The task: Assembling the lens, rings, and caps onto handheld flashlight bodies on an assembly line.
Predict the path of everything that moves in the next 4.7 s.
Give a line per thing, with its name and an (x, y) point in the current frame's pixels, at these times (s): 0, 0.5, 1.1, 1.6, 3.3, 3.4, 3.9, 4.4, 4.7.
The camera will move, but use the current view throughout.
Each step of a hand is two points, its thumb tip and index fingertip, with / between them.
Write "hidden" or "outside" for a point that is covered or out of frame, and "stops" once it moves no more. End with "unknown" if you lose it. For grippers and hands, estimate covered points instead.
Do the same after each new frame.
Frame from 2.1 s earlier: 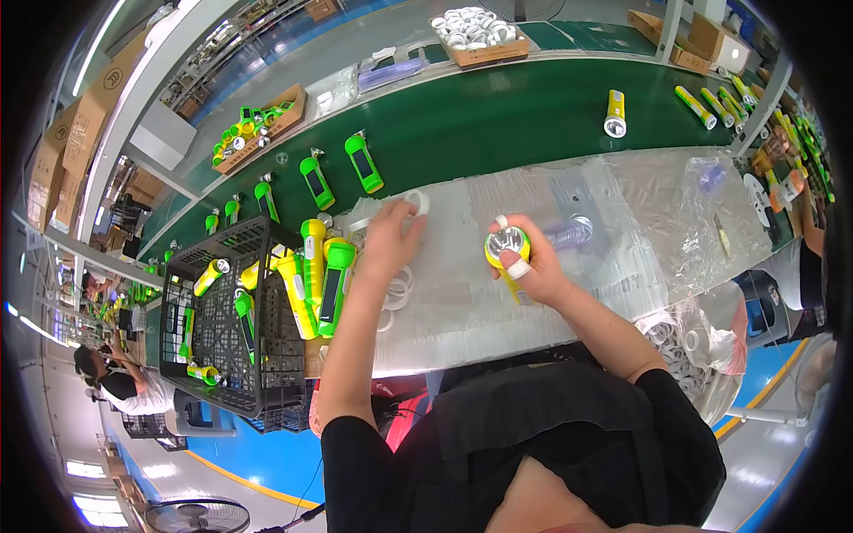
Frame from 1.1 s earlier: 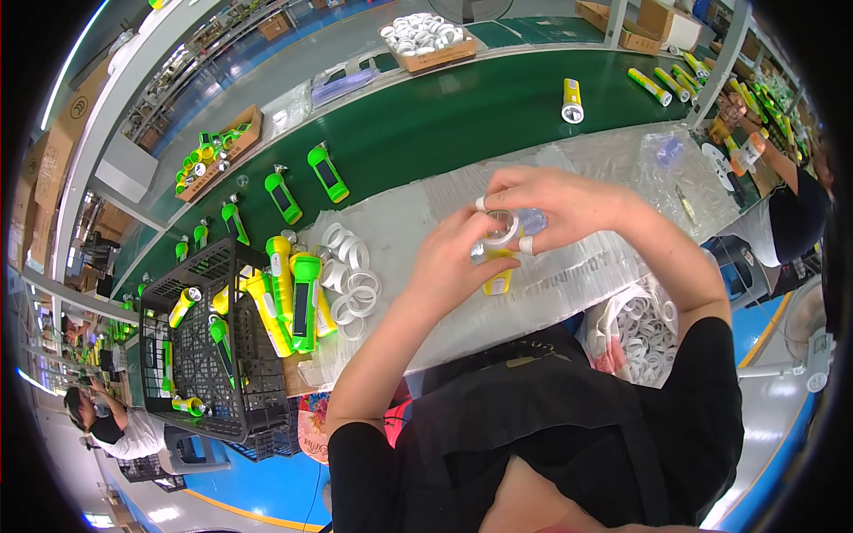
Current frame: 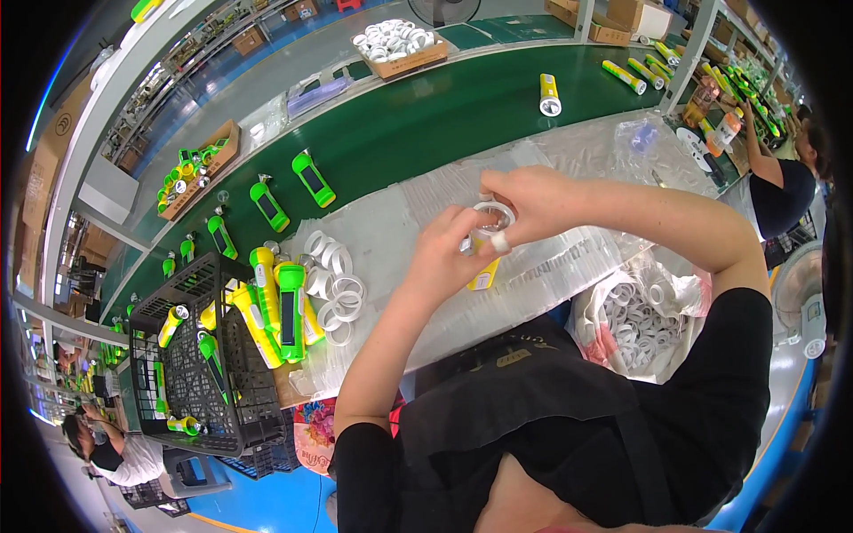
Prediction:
green and yellow flashlight: (485, 263) (484, 263) (485, 260) (486, 263) (545, 76) stops
green and yellow flashlight: (312, 179) (312, 179) (312, 179) (312, 179) (472, 254) (483, 292) (481, 315) (496, 288) (481, 296)
white plastic ring cap: (490, 221) (487, 221) (479, 211) (487, 216) (558, 89) stops
left hand: (498, 243)/(488, 220) (501, 242)/(489, 217) (499, 231)/(482, 208) (503, 235)/(485, 212) (430, 243)/(418, 213) (444, 228)/(439, 199) (464, 303)/(471, 265) (444, 262)/(427, 229) (452, 279)/(455, 246)
right hand: (497, 246)/(497, 201) (493, 241)/(492, 208) (481, 224)/(496, 191) (489, 239)/(493, 200) (456, 211)/(443, 210) (456, 281)/(440, 276) (447, 305)/(432, 290) (479, 254)/(462, 251) (457, 274)/(441, 264)

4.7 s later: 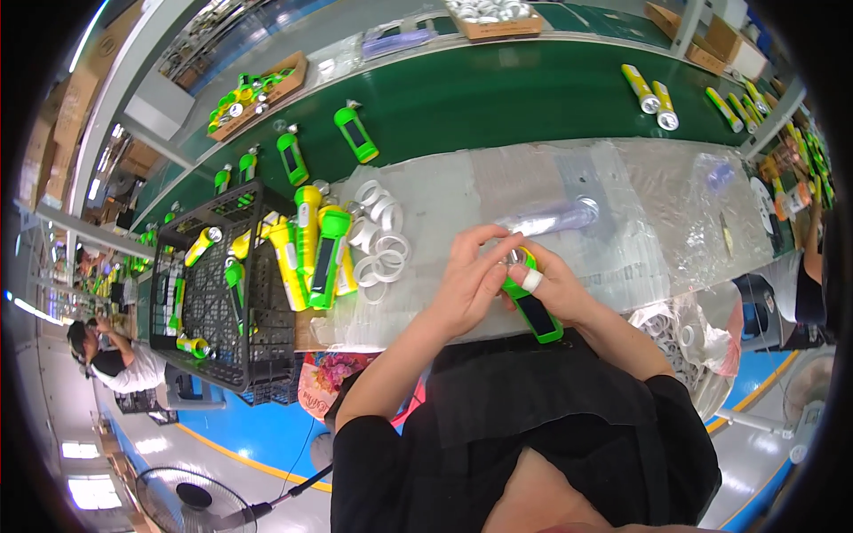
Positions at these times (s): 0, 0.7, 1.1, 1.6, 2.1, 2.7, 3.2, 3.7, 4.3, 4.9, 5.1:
green and yellow flashlight: (532, 297) (527, 246) (538, 243) (554, 252) (559, 259) (552, 258) (556, 261) (563, 234) (528, 80) (651, 81) (651, 81)
green and yellow flashlight: (355, 135) (355, 135) (355, 135) (355, 135) (355, 135) (355, 135) (355, 135) (355, 135) (355, 135) (533, 159) (562, 240)
white plastic ring cap: hidden (392, 212) (514, 208) (542, 217) (561, 217) (561, 211) (563, 215) (593, 212) (564, 82) (661, 97) (661, 97)
clear round lens: (510, 255) (527, 213) hidden hidden hidden hidden hidden hidden hidden hidden hidden
left hand: (504, 267)/(516, 235) (408, 220)/(395, 220) (511, 245)/(505, 214) (531, 258)/(531, 216) (561, 244)/(546, 214) (566, 236)/(552, 206) (568, 237)/(553, 207) (565, 283)/(552, 169) (453, 126)/(429, 90) (529, 223)/(532, 195) (517, 214)/(516, 190)
right hand: (511, 265)/(496, 248) (523, 217)/(512, 194) (510, 231)/(503, 203) (540, 238)/(543, 192) (555, 241)/(565, 203) (559, 225)/(578, 191) (559, 240)/(572, 199) (585, 236)/(582, 185) (560, 75)/(568, 74) (511, 146)/(507, 153) (529, 232)/(516, 216)

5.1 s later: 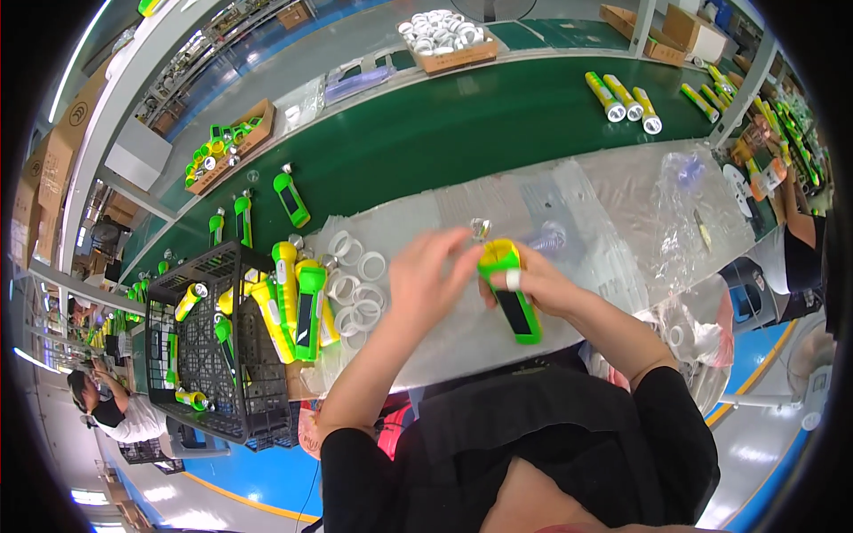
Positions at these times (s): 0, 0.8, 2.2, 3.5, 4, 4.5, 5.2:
green and yellow flashlight: (510, 293) (506, 339) (472, 312) (507, 330) (512, 329) (478, 347) (527, 90)
green and yellow flashlight: (309, 310) (309, 310) (309, 310) (309, 310) (309, 310) (309, 310) (316, 289)
white plastic ring cap: hidden hidden (356, 324) (505, 275) (513, 268) (525, 278) (560, 99)
left hand: (479, 256)/(475, 233) (492, 293)/(477, 248) (383, 288)/(369, 278) (506, 296)/(498, 256) (524, 279)/(509, 252) (532, 309)/(510, 220) (339, 280)/(304, 246)
right hand: (492, 272)/(480, 255) (493, 298)/(480, 283) (471, 276)/(461, 253) (518, 277)/(510, 238) (514, 272)/(538, 237) (535, 286)/(529, 237) (555, 94)/(570, 91)

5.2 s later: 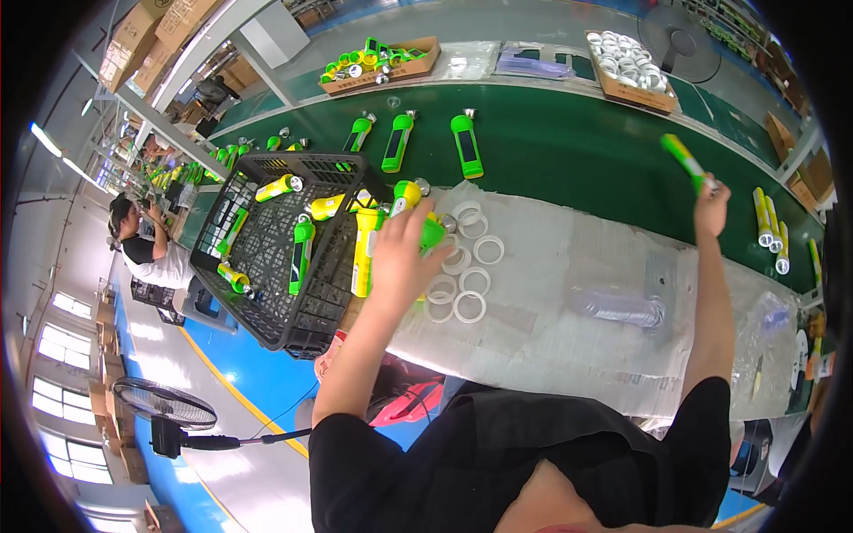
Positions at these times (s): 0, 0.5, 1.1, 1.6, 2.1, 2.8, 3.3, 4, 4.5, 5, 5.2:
green and yellow flashlight: (688, 163) (779, 289) stops
green and yellow flashlight: (424, 243) (479, 250) (570, 381) (569, 398) (599, 379) (588, 374) (597, 327) (602, 332) (614, 348) stops
white plastic ring cap: (708, 185) (780, 327) stops
white plastic ring cap: hidden hidden hidden hidden hidden hidden hidden (594, 291) (629, 312) (631, 304) (633, 314)
clear round lens: hidden hidden hidden hidden (573, 291) (587, 334) (600, 296) hidden hidden hidden hidden
left hand: (451, 246)/(435, 198) (481, 267)/(476, 218) (560, 264)/(595, 273) (581, 373)/(608, 342) (566, 309)/(577, 273) (576, 342)/(599, 318) (501, 261)/(521, 229) (582, 322)/(598, 294) (622, 341)/(630, 311) (626, 331)/(636, 305) (623, 335)/(636, 314)
right hand: (703, 176)/(716, 180) (555, 265)/(551, 252) (561, 362)/(565, 318) (561, 349)/(554, 329) (612, 335)/(597, 319) (579, 339)/(571, 316) (591, 303)/(591, 276) (596, 301)/(603, 266) (642, 334)/(641, 309) (625, 319)/(646, 290) (624, 343)/(640, 305)

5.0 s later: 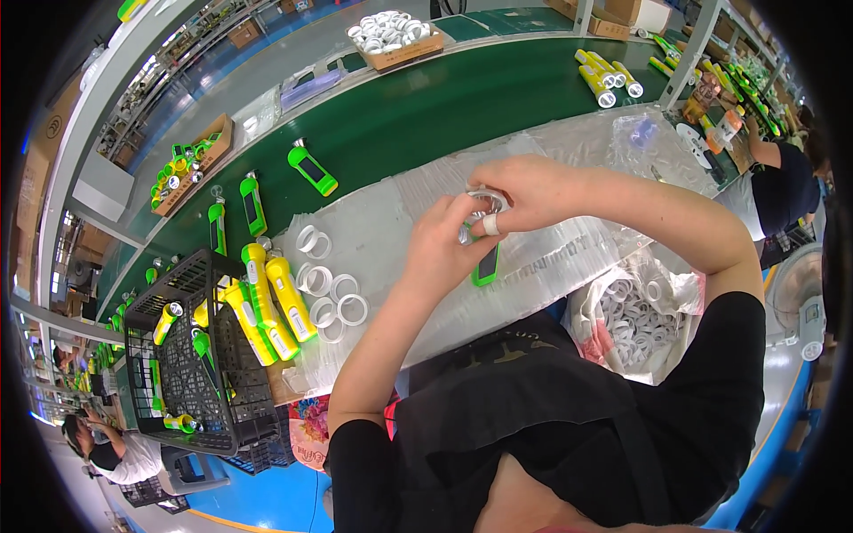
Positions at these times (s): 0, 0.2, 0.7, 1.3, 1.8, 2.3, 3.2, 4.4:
right hand: (486, 223)/(491, 188) (499, 241)/(493, 203) (489, 231)/(512, 188) (491, 222)/(503, 189) (493, 218)/(500, 185) (495, 229)/(500, 189) (528, 221)/(505, 212) (501, 224)/(520, 189)

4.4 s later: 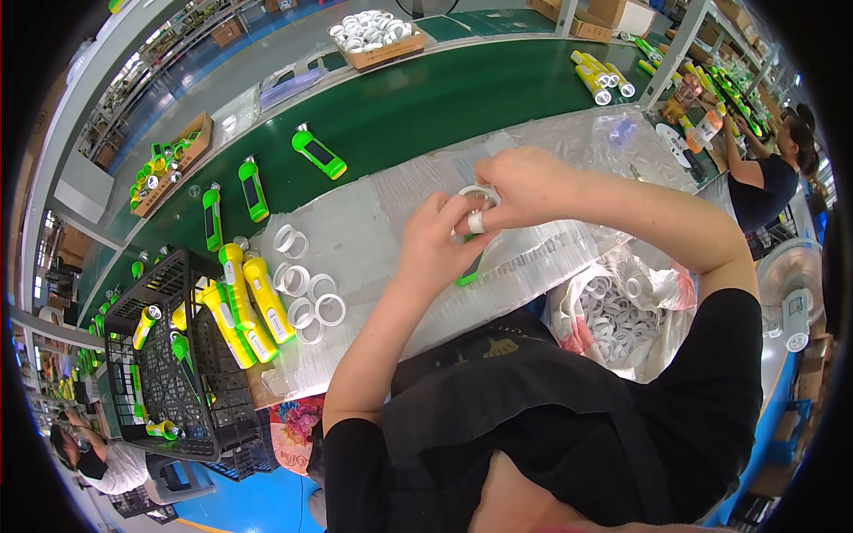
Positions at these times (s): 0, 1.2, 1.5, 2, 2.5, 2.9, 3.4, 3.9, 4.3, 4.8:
green and yellow flashlight: (469, 252) (468, 253) (467, 251) (443, 246) (414, 210) (425, 131) (470, 83) stops
green and yellow flashlight: (319, 155) (319, 155) (319, 155) (319, 155) (319, 155) (336, 139) (350, 139) (451, 247) (443, 302) (475, 276)
white plastic ring cap: (477, 204) (473, 206) (472, 202) (425, 224) (396, 207) (404, 102) (474, 103) stops
left hand: (486, 228)/(478, 207) (487, 224)/(476, 200) (487, 225)/(473, 198) (457, 226)/(428, 217) (440, 217)/(381, 152) (366, 154)/(346, 141) (378, 151)/(369, 146) (396, 232)/(392, 215) (382, 256)/(409, 243) (421, 243)/(408, 210)
right hand: (479, 221)/(497, 186) (472, 221)/(489, 187) (466, 218)/(476, 182) (431, 280)/(437, 250) (430, 252)/(406, 211) (432, 132)/(415, 138) (478, 96)/(469, 83) (427, 233)/(417, 226) (419, 305)/(405, 289) (463, 234)/(443, 229)

